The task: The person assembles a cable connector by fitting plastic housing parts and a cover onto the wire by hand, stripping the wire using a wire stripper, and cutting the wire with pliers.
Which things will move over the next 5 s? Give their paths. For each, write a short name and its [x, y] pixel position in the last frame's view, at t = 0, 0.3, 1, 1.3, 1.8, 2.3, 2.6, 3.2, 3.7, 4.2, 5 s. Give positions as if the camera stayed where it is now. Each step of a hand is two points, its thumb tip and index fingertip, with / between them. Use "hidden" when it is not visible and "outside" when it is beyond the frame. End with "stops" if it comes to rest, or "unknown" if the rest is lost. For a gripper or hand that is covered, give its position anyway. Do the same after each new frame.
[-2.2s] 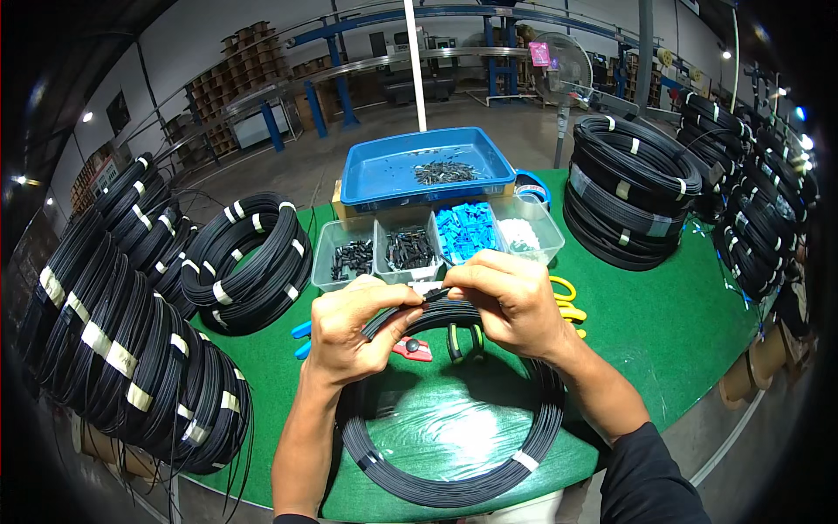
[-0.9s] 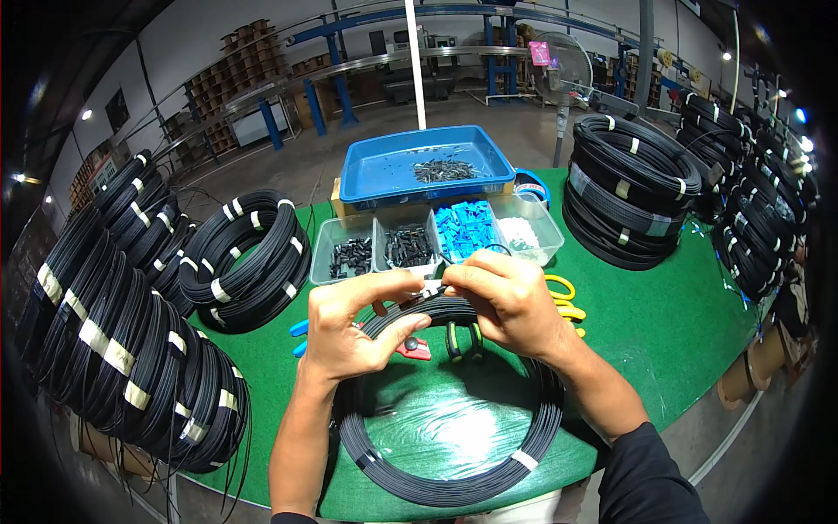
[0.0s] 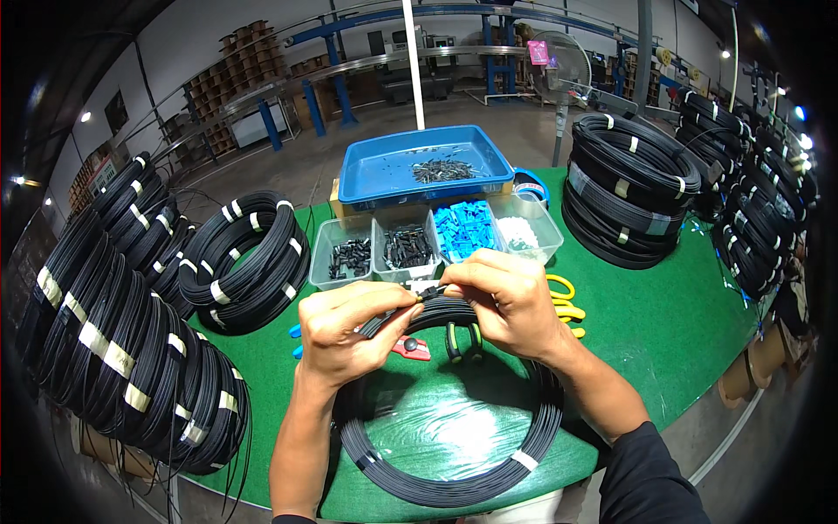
small black connector body: [429, 293] [430, 295] [411, 294] [418, 302] [410, 301] [408, 295] [432, 290] [428, 302] [432, 298] [404, 278] [405, 277]
black cable with free end: [449, 288] [450, 290] [437, 298] [436, 305] [428, 306] [437, 300] [454, 288] [451, 300] [453, 295] [468, 253] [489, 245]
left hand: [416, 306]/[410, 298] [414, 309]/[410, 301] [383, 300]/[386, 290] [392, 299]/[401, 289] [385, 302]/[395, 298] [374, 294]/[381, 289] [411, 303]/[413, 291] [410, 324]/[411, 309] [420, 314]/[421, 291] [395, 294]/[416, 259] [400, 298]/[383, 272]
right hand: [452, 292]/[449, 279] [453, 294]/[450, 280] [442, 305]/[435, 286] [440, 314]/[431, 293] [438, 330]/[418, 303] [432, 315]/[437, 292] [453, 291]/[450, 277] [455, 303]/[448, 292] [451, 297]/[446, 283] [473, 259]/[465, 247] [492, 243]/[496, 234]

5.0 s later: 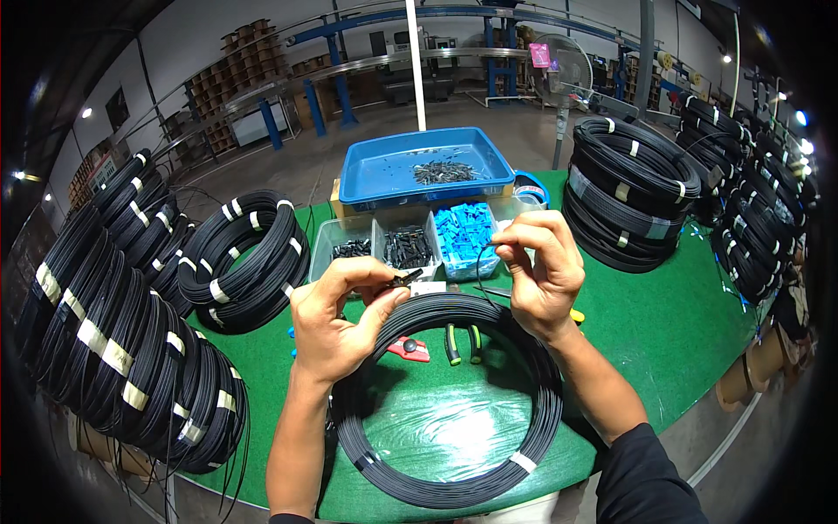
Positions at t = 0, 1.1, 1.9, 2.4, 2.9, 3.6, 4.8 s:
small black connector body: [406, 278] [358, 252] [358, 257] [376, 282] [385, 292] [388, 294] [402, 290]
black cable with free end: [490, 246] [435, 191] [449, 246] [433, 290] [426, 309] [426, 310] [421, 298]
left hand: [400, 298]/[384, 272] [362, 261]/[355, 247] [362, 270]/[346, 255] [374, 290]/[355, 277] [382, 305]/[367, 289] [387, 308]/[375, 292] [396, 299]/[385, 286]
right hand: [493, 245]/[497, 236] [433, 191]/[424, 186] [468, 252]/[456, 240] [462, 302]/[446, 289] [454, 325]/[439, 310] [454, 330]/[437, 312] [450, 316]/[435, 295]

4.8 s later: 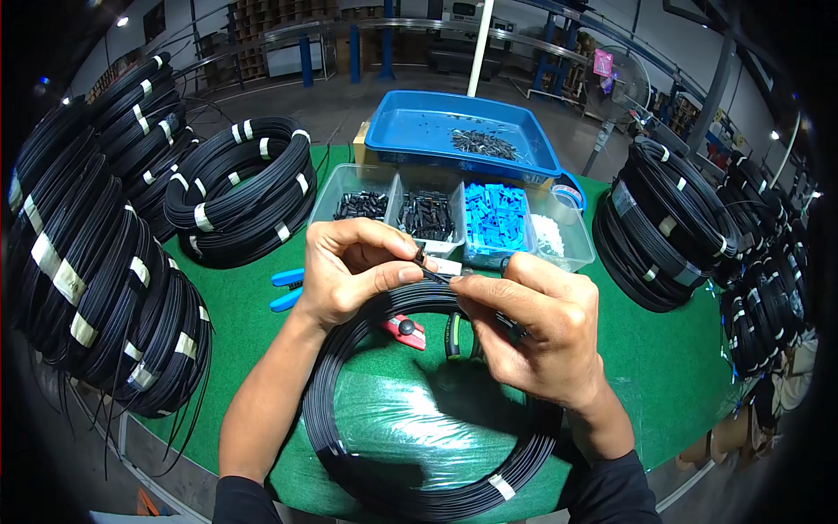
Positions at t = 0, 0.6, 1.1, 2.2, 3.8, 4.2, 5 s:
small black connector body: [423, 266] [422, 261] [422, 266] [434, 274] [472, 294] [470, 296] [456, 259]
black cable with free end: [448, 283] [447, 276] [446, 280] [450, 285] [502, 299] [488, 301] [491, 259]
left hand: [413, 275]/[403, 256] [411, 275]/[405, 258] [415, 281]/[404, 261] [426, 286]/[412, 265] [454, 302]/[452, 282] [455, 308]/[456, 291] [429, 276]/[435, 257]
right hand: [476, 313]/[467, 284] [474, 305]/[469, 279] [473, 310]/[467, 284] [457, 296]/[458, 273] [473, 301]/[493, 278] [477, 309]/[485, 282] [498, 262]/[510, 247]

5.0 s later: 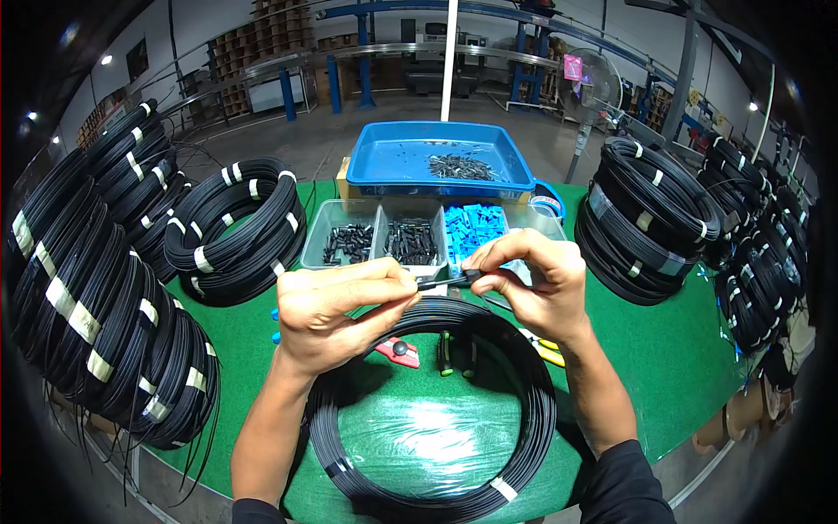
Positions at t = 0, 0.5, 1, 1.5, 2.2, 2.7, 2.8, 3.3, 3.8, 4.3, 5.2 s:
small black connector body: [429, 282] [440, 290] [446, 318] [429, 308] [439, 308] stops
black cable with free end: [465, 278] [465, 289] [467, 317] [449, 307] [457, 305] [452, 304] [455, 301] [455, 304] [464, 304] [463, 307] [459, 309]
left hand: [408, 299]/[410, 282] [416, 307]/[415, 286] [429, 329]/[425, 314] [409, 315]/[415, 297] [420, 317]/[421, 310] [424, 315]/[425, 304] [422, 318]/[426, 307] [423, 317]/[430, 314] [431, 326]/[436, 323] [428, 323]/[432, 312] [426, 322]/[430, 312]
right hand: [472, 279]/[481, 265] [476, 299]/[470, 284] [467, 329]/[477, 320] [457, 324]/[461, 317] [460, 314]/[466, 312] [456, 311]/[461, 310] [452, 314]/[460, 304] [454, 317]/[457, 306] [460, 315]/[461, 306] [467, 321]/[473, 311] [462, 322]/[465, 312]

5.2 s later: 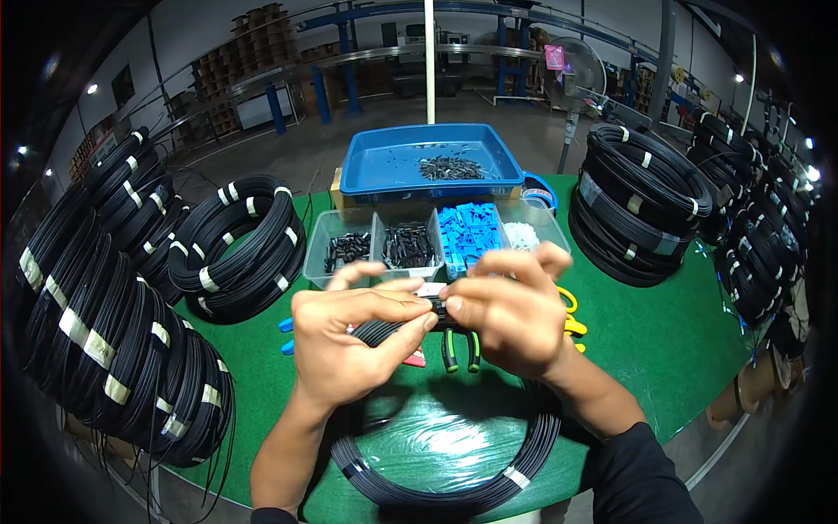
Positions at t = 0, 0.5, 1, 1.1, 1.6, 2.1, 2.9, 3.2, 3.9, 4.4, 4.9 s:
left hand: [424, 321]/[426, 312] [426, 320]/[424, 312] [428, 320]/[429, 313] [425, 322]/[422, 312] [429, 325]/[426, 312] [432, 325]/[433, 316] [436, 335]/[436, 327] [428, 327]/[430, 318] [436, 327]/[432, 316] [434, 327]/[428, 321] [430, 348]/[432, 333]
right hand: [459, 319]/[460, 309] [460, 311]/[464, 307] [460, 312]/[458, 305] [458, 320]/[457, 314] [458, 317]/[465, 316] [461, 317]/[465, 311] [464, 324]/[467, 319] [457, 314]/[460, 308] [464, 319]/[469, 317] [460, 324]/[473, 323] [478, 320]/[473, 320]

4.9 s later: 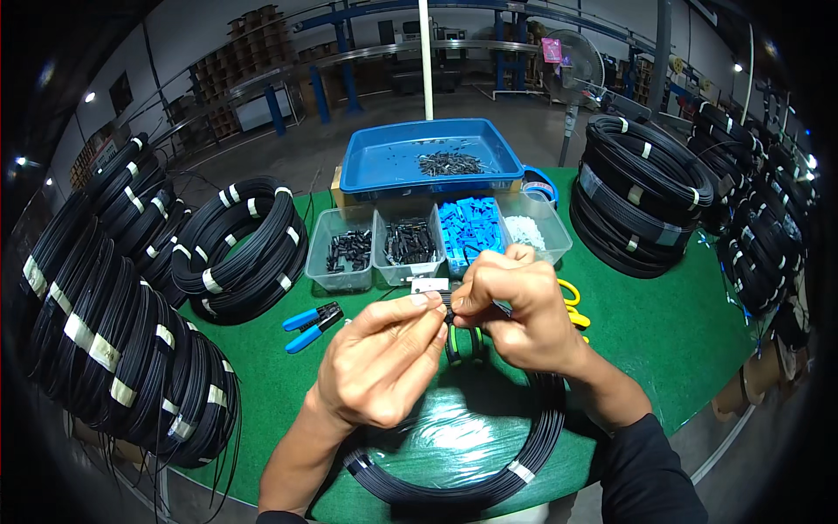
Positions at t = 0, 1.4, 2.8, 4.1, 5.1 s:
small black connector body: [446, 309] [417, 276] [417, 298] [513, 236] [509, 235]
black cable with free end: [463, 308] [455, 273] [448, 299] [538, 241] [533, 240]
left hand: [433, 342]/[435, 327] [389, 279]/[356, 211] [384, 294]/[364, 249] [471, 233]/[481, 227] [458, 243]/[469, 237]
right hand: [480, 313]/[475, 314] [470, 275]/[466, 269] [440, 304]/[440, 295] [533, 245]/[534, 237] [529, 247]/[530, 239]

